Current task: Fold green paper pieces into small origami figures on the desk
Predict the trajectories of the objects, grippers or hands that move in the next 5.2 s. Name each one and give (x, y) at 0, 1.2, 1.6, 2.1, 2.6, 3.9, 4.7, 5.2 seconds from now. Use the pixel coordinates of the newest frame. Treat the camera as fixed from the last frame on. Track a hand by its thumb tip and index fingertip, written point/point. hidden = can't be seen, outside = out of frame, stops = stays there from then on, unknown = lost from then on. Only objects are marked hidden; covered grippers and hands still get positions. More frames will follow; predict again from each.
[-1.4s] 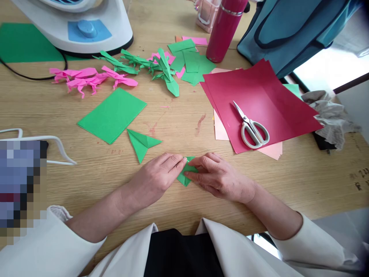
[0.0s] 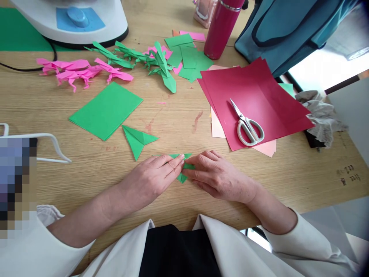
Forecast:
left hand: (173, 172)/(184, 163) (174, 174)/(185, 168) (172, 175)/(184, 171) (171, 176)/(184, 173) (165, 185)/(183, 179) (174, 165)/(168, 149) (176, 156)/(168, 156) (176, 153)/(171, 157)
right hand: (193, 181)/(183, 174) (200, 179)/(188, 176) (201, 181)/(194, 178) (198, 178)/(189, 172) (199, 176)/(188, 172) (194, 178)/(183, 170) (195, 178)/(182, 172) (195, 174)/(183, 169)

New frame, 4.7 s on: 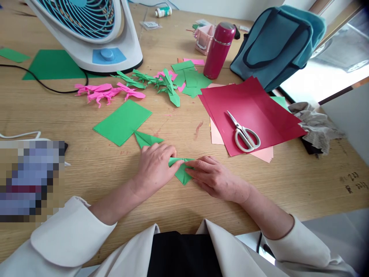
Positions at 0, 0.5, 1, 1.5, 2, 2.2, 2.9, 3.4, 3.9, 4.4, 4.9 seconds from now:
folded green origami paper: (182, 169) (183, 170) (184, 167) (185, 167) (183, 165) (184, 165) (185, 166) (189, 166) stops
left hand: (180, 160)/(173, 161) (179, 158)/(175, 161) (181, 162)/(182, 146) (180, 159)/(182, 151) (180, 155)/(178, 157) (181, 156)/(181, 155) (182, 161)/(185, 155) (178, 170)/(189, 165) (179, 171)/(190, 165) (178, 172)/(189, 168) (178, 173)/(188, 167)
right hand: (196, 180)/(185, 175) (197, 176)/(186, 172) (198, 175)/(186, 169) (197, 174)/(187, 167) (195, 173)/(187, 163) (195, 173)/(187, 163) (195, 173)/(188, 164) (197, 171)/(188, 161) (199, 169)/(189, 160) (199, 169)/(189, 160) (199, 173)/(189, 168)

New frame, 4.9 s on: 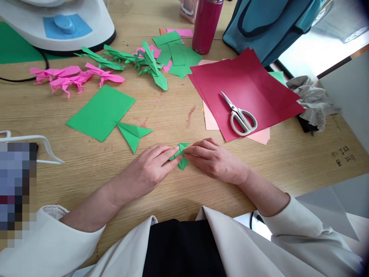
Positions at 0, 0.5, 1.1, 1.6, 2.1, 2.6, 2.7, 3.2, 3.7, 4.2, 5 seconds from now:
left hand: (171, 165)/(181, 158) (172, 164)/(182, 157) (171, 158)/(179, 149) (171, 157)/(180, 148) (173, 173)/(179, 148) (172, 181)/(181, 149) (171, 181)/(181, 149) (172, 186)/(182, 156) (170, 195)/(184, 165) (169, 196)/(185, 170) (174, 155)/(180, 148)
right hand: (193, 163)/(183, 159) (191, 171)/(181, 167) (191, 171)/(180, 167) (191, 170)/(179, 166) (191, 164)/(181, 160) (191, 162)/(178, 153) (191, 162)/(177, 153) (193, 159)/(178, 154) (194, 159)/(179, 154) (194, 159)/(178, 154) (192, 160)/(180, 160)

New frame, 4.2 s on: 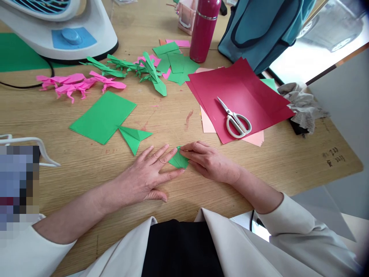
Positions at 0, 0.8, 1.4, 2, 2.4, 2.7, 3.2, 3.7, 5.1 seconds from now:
folded green origami paper: (178, 158) (180, 159) (180, 158) (176, 150) (178, 144) (180, 138) stops
folded green origami paper: (134, 138) (134, 138) (134, 138) (134, 138) (134, 138) (133, 137) (145, 148) (173, 168) (168, 165)
left hand: (168, 197)/(184, 172) (173, 156)/(179, 150) (174, 167)/(180, 155) (175, 172)/(181, 165) (175, 170)/(181, 160) (148, 145)/(150, 127) (150, 145)/(152, 139) (167, 160)/(182, 152) (152, 159)/(149, 163)
right hand: (192, 161)/(177, 156) (191, 161)/(179, 161) (191, 163)/(180, 161) (195, 157)/(185, 156) (189, 161)/(179, 157) (191, 154)/(182, 143) (193, 155)/(182, 148) (183, 171)/(171, 165) (182, 169)/(174, 164)

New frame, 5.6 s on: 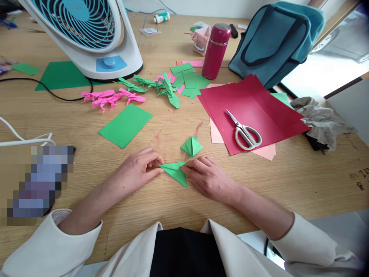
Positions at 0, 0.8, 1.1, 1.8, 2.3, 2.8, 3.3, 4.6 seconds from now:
left hand: (164, 168)/(161, 168) (164, 169)/(157, 172) (164, 165)/(158, 168) (171, 160)/(170, 157) (172, 159)/(167, 142) (172, 165)/(169, 140) (169, 178)/(165, 153) (187, 197)/(181, 167)
right hand: (190, 177)/(182, 171) (189, 177)/(181, 171) (190, 177)/(180, 172) (187, 189)/(177, 182) (189, 183)/(179, 175) (187, 181)/(178, 172) (187, 181)/(181, 174) unknown

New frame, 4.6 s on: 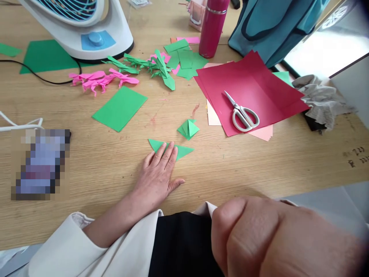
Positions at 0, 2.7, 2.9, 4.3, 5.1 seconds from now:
left hand: (185, 176)/(178, 149) (179, 162)/(178, 148) (178, 161)/(178, 149) (172, 159)/(168, 144) (166, 155)/(172, 146)

